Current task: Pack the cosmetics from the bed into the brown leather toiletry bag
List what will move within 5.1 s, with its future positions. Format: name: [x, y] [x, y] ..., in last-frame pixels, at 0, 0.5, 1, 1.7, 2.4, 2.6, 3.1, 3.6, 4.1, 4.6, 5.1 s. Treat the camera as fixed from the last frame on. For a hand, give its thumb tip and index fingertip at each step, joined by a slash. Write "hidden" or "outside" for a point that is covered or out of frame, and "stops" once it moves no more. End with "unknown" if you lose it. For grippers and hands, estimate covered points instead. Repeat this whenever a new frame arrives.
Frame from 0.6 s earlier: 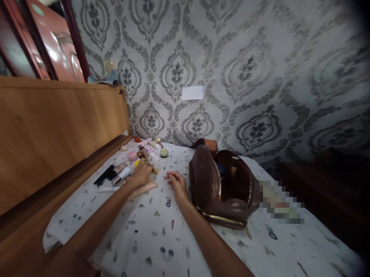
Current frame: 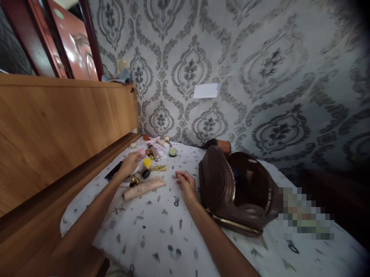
black tube with silver cap: [113, 171] [115, 169] [118, 160] [170, 167] [169, 169] [169, 170] [168, 171] [171, 171] [170, 171] [168, 170] [167, 165]
left hand: [138, 159]/[142, 157] [118, 167]/[117, 166] [124, 160]/[120, 159] [170, 165]/[169, 163] [170, 169]/[168, 165] [169, 167]/[167, 165] [166, 164]/[163, 162] [164, 163]/[163, 162] [166, 165]/[165, 164] [168, 166]/[167, 165] [163, 160]/[160, 160]
right hand: [178, 174]/[176, 173] [178, 175]/[176, 174] [177, 175]/[176, 174] [173, 175]/[169, 178] [170, 178]/[174, 179] [170, 180]/[175, 180] [168, 180]/[174, 178] [174, 179]/[177, 176] [171, 180]/[172, 168] [165, 186]/[161, 181] [167, 182]/[166, 183]

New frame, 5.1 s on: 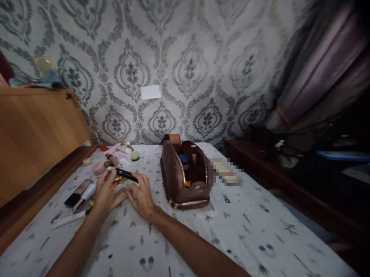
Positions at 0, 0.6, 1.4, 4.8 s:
black tube with silver cap: [123, 174] [129, 163] [155, 164] [196, 152]
left hand: [117, 169]/[116, 170] [120, 156]/[118, 161] [151, 153]/[147, 153] [193, 151]/[199, 150]
right hand: [128, 191]/[127, 193] [134, 186]/[133, 184] [135, 184]/[135, 183] unknown

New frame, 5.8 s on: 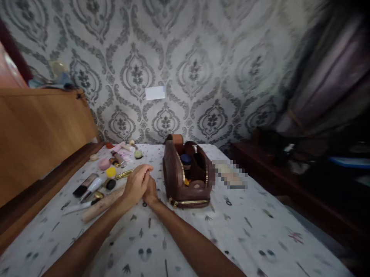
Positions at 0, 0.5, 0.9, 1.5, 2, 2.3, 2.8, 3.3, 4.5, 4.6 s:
small gold bottle: [124, 174] [124, 174] [124, 174] [126, 175] [130, 180] [134, 180] [137, 178] [136, 176] stops
large beige tube: [104, 204] [104, 204] [104, 204] [104, 204] [104, 204] [104, 204] [110, 199] [118, 190] [118, 196] [118, 196]
shiny silver tube: [119, 158] [119, 158] [119, 158] [119, 158] [119, 158] [119, 158] [119, 158] [119, 158] [94, 158] [97, 162]
left hand: [147, 173]/[153, 173] [121, 180]/[126, 177] [121, 179]/[125, 175] [121, 178]/[125, 170] [126, 178]/[128, 176] [120, 178]/[121, 173] [108, 211]/[112, 204] [122, 187]/[123, 187] [90, 156]/[88, 156] [89, 160]/[87, 160]
right hand: [138, 178]/[135, 180] [138, 180]/[139, 183] [139, 180]/[139, 183] [139, 180]/[138, 182] [135, 186]/[133, 178] [135, 186]/[133, 183] [135, 183]/[137, 180] stops

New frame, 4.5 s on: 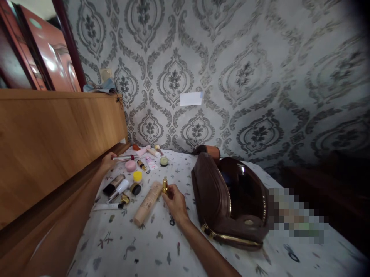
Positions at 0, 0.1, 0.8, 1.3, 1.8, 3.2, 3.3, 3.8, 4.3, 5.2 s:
small gold bottle: [165, 186] [166, 185] [165, 191] [162, 193] [161, 195] [162, 189] stops
thin gold makeup brush: [125, 199] [125, 199] [125, 199] [125, 199] [125, 199] [125, 199] [125, 199] [127, 199] [132, 193] [122, 179]
left hand: [121, 156]/[119, 155] [119, 160]/[117, 159] [161, 184]/[164, 182] [158, 186]/[158, 187] [157, 186]/[152, 193] [128, 184]/[126, 186] [127, 192]/[124, 192] [125, 201]/[128, 201] [133, 198]/[134, 198] [122, 166]/[122, 168]
right hand: [164, 193]/[165, 192] [164, 193]/[165, 191] [162, 194]/[161, 190] [159, 198]/[158, 194] [158, 198]/[157, 196] [160, 195]/[160, 190] stops

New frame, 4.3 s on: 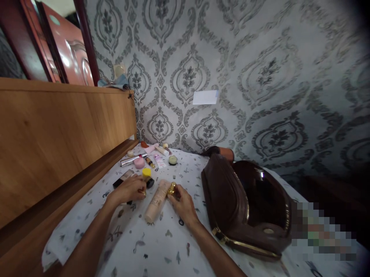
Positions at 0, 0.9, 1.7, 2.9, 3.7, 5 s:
white tube with black cap: [120, 202] [120, 202] [120, 202] [160, 196] [163, 197] [163, 196]
thin gold makeup brush: [142, 190] [134, 175] [143, 186] stops
left hand: [143, 195]/[143, 195] [133, 162]/[133, 164] [135, 184]/[136, 188] [158, 179]/[158, 174] [155, 182]/[157, 179] [153, 181]/[156, 178]
right hand: [169, 195]/[170, 192] [169, 195]/[169, 192] [168, 195]/[168, 191] [165, 201]/[160, 210] [170, 203]/[169, 203] [169, 207]/[168, 198]

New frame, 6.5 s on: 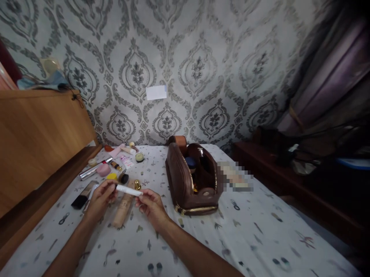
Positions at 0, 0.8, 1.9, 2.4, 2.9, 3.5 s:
white tube with black cap: [127, 190] [138, 185] [210, 161] [211, 166] stops
left hand: [116, 184]/[117, 183] [125, 180]/[123, 176] [205, 156]/[209, 154] [206, 161]/[209, 158] [199, 154]/[204, 154] [132, 166]/[134, 167]
right hand: [138, 196]/[139, 193] [125, 221]/[121, 221] [126, 223]/[128, 222] [126, 223]/[128, 220] [128, 223]/[129, 224] [128, 219]/[122, 221]

